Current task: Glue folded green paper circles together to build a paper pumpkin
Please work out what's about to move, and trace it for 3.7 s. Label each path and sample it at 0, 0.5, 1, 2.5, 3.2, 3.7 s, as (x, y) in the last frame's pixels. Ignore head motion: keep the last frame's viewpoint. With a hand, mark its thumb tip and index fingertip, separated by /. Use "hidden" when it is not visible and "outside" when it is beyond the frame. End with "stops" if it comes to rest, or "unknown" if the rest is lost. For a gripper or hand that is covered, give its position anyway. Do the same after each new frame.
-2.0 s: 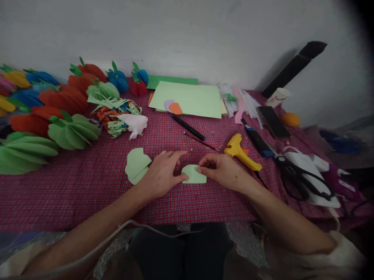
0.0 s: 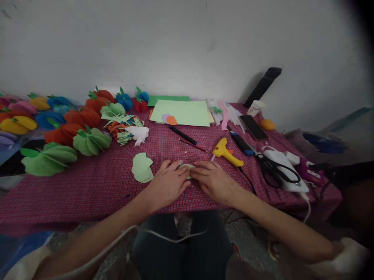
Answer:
left hand: (191, 183)/(192, 173) (192, 201)/(188, 175) (195, 202)/(189, 174) (185, 209)/(188, 178) (196, 199)/(192, 169) (193, 202)/(191, 168)
right hand: (200, 182)/(189, 176) (199, 195)/(192, 177) (194, 187)/(188, 174) (196, 195)/(189, 178) (188, 190)/(186, 167) (191, 197)/(187, 169)

